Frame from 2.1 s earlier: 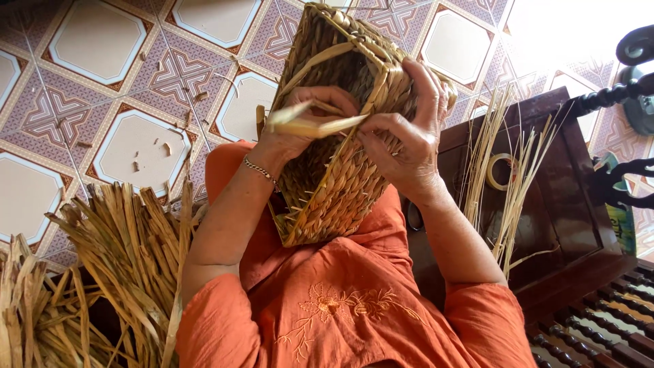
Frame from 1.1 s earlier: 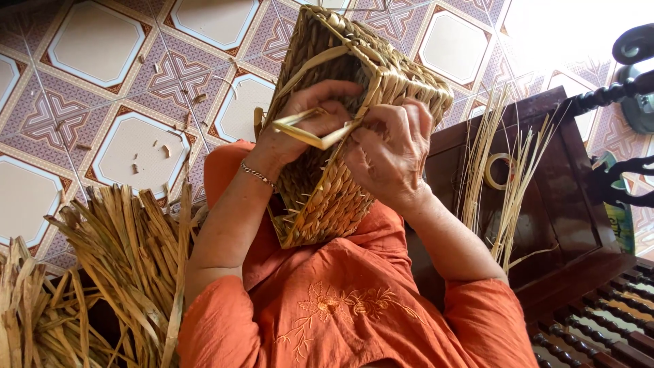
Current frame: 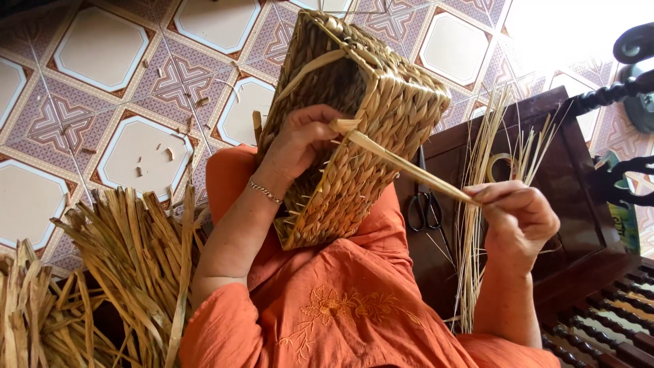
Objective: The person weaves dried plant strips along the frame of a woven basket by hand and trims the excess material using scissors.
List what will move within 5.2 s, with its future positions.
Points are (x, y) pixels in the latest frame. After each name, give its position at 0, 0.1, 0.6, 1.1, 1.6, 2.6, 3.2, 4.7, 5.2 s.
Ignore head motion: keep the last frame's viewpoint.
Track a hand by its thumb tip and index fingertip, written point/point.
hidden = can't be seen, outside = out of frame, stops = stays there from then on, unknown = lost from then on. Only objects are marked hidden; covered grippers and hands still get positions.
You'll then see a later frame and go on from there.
rectangular woven basket: (353, 125) (352, 126) (352, 129) (350, 124) (348, 125) (337, 125) (336, 122) (342, 120) (348, 120)
dried plant weaving strip: (409, 169) (408, 179) (377, 185) (362, 186) (365, 188) (294, 105) (286, 109) (322, 108) (371, 187)
left hand: (334, 132)/(344, 121) (341, 131)/(351, 116) (337, 135)/(339, 128) (344, 143)/(342, 126) (344, 142)/(342, 135) (274, 83)/(274, 70) (230, 78)/(225, 76) (338, 132)/(343, 127) (339, 148)/(341, 125)
right hand: (496, 202)/(498, 213) (486, 211)/(486, 221) (382, 171)/(380, 161) (365, 204)/(376, 215) (375, 215)/(384, 231) (343, 145)/(376, 69) (351, 146)/(381, 68) (353, 155)/(358, 154) (421, 226)/(424, 226)

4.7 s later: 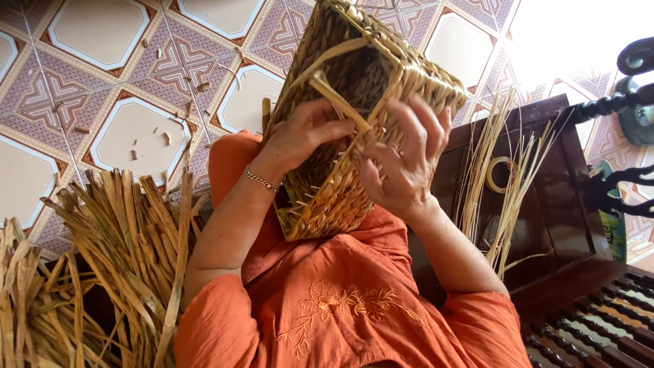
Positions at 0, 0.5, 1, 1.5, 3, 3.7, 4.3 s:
dried plant weaving strip: (335, 100) (382, 184) (414, 213) (372, 224) (294, 111) (308, 135) (321, 122)
left hand: (351, 127)/(355, 122) (351, 143)/(354, 119) (352, 154)/(356, 141) (357, 152)/(349, 149) (250, 81)/(249, 70) (338, 136)/(346, 123) (351, 138)/(353, 122)
right hand: (365, 151)/(371, 151) (431, 227)/(435, 228) (441, 169)/(407, 184) (361, 182)/(372, 195) (365, 141)/(391, 78) (373, 141)/(393, 76) (357, 141)/(396, 102)

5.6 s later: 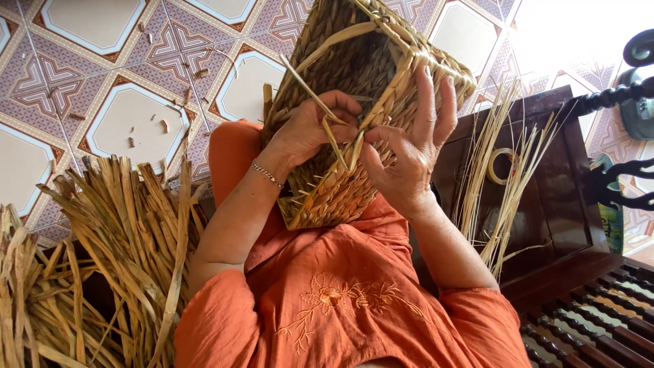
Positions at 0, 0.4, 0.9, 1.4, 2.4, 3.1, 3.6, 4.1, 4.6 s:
rectangular woven basket: (364, 107) (363, 107) (361, 107) (357, 108) (348, 104) (347, 101) (353, 101) (355, 103) (358, 103)
dried plant weaving strip: (327, 121) (362, 143) (386, 170) (364, 155) (276, 112) (281, 100) (295, 118) (304, 115) (298, 121)
left hand: (354, 134)/(355, 111) (350, 133)/(353, 102) (345, 135)/(352, 130) (351, 148)/(348, 133) (313, 115)/(321, 106) (240, 75)/(238, 65) (308, 111)/(314, 109) (343, 131)/(346, 112) (335, 130)/(342, 111)
right hand: (370, 135)/(372, 139) (396, 169)/(400, 173) (424, 198)/(419, 191) (371, 166)/(374, 176) (342, 130)/(359, 70) (346, 133)/(371, 73) (352, 130)/(375, 74) (355, 132)/(377, 72) (349, 131)/(375, 79)

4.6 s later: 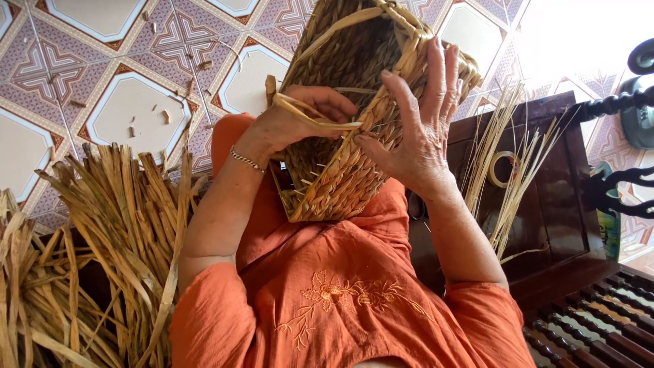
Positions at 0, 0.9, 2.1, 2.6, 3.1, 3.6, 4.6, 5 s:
dried plant weaving strip: (307, 119) (315, 124) (385, 181) (360, 156) (340, 164) (296, 98) (321, 118) (324, 119)
left hand: (344, 129)/(351, 110) (348, 130)/(352, 126) (349, 142)/(353, 129) (349, 148)/(347, 129) (348, 159)/(346, 139) (328, 117)/(339, 117) (309, 114)/(314, 105) (341, 136)/(344, 120)
right hand: (358, 130)/(388, 79) (357, 134)/(384, 112) (421, 220)/(424, 219) (362, 167)/(370, 172) (323, 188)/(332, 192) (353, 140)/(356, 117) (357, 148)/(356, 105) (356, 145)/(371, 131)

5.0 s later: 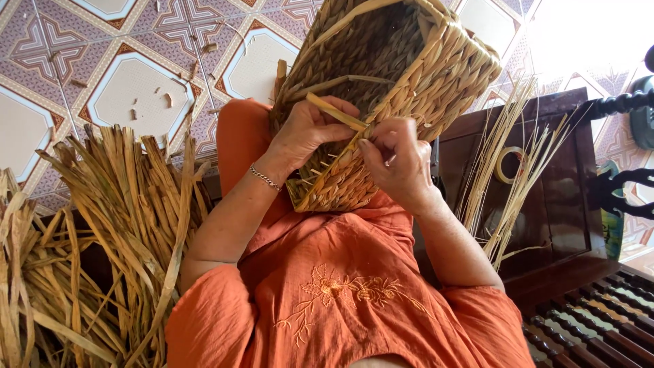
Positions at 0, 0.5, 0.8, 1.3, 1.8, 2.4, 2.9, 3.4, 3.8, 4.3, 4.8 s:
dried plant weaving strip: (332, 111) (334, 114) (338, 122) (339, 123) (337, 129) (375, 191) (364, 170) (370, 178) (324, 198) (288, 72) (286, 72)
left hand: (349, 130)/(353, 114) (349, 128)/(358, 112) (354, 136)/(353, 127) (349, 131)/(356, 129) (351, 137)/(356, 128) (351, 144)/(354, 123) (354, 144)/(349, 139) (352, 140)/(348, 127) (356, 145)/(351, 131) (343, 130)/(348, 131) (263, 41)/(228, 15)
right hand: (365, 140)/(381, 126) (363, 141)/(368, 137) (359, 146)/(366, 147) (369, 141)/(370, 149) (369, 137)/(369, 145) (408, 233)/(409, 238) (361, 179)/(371, 194) (382, 208)/(379, 223) (362, 227)/(360, 232) (359, 138)/(359, 121) (374, 150)/(358, 147)

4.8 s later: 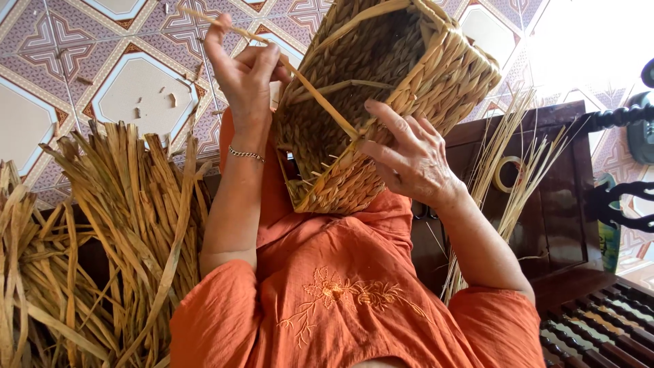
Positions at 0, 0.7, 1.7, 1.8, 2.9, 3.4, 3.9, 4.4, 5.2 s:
dried plant weaving strip: (294, 72) (320, 108) (337, 121) (337, 121) (349, 125) (350, 119) (362, 139) (385, 183) (365, 175)
left hand: (272, 40)/(239, 14) (313, 97)/(318, 88) (350, 132)/(357, 122) (354, 135)/(359, 124) (359, 135)/(366, 117) (363, 141)/(372, 105) (355, 139)/(352, 116) (362, 142)/(360, 135) (356, 138)/(352, 137)
right hand: (379, 151)/(363, 146) (376, 150)/(364, 147) (363, 145)/(372, 139) (365, 147)/(375, 139) (371, 151)/(375, 145) (369, 148)/(376, 143) (390, 166)/(396, 167) (415, 200)/(404, 182) (368, 186)/(378, 196)

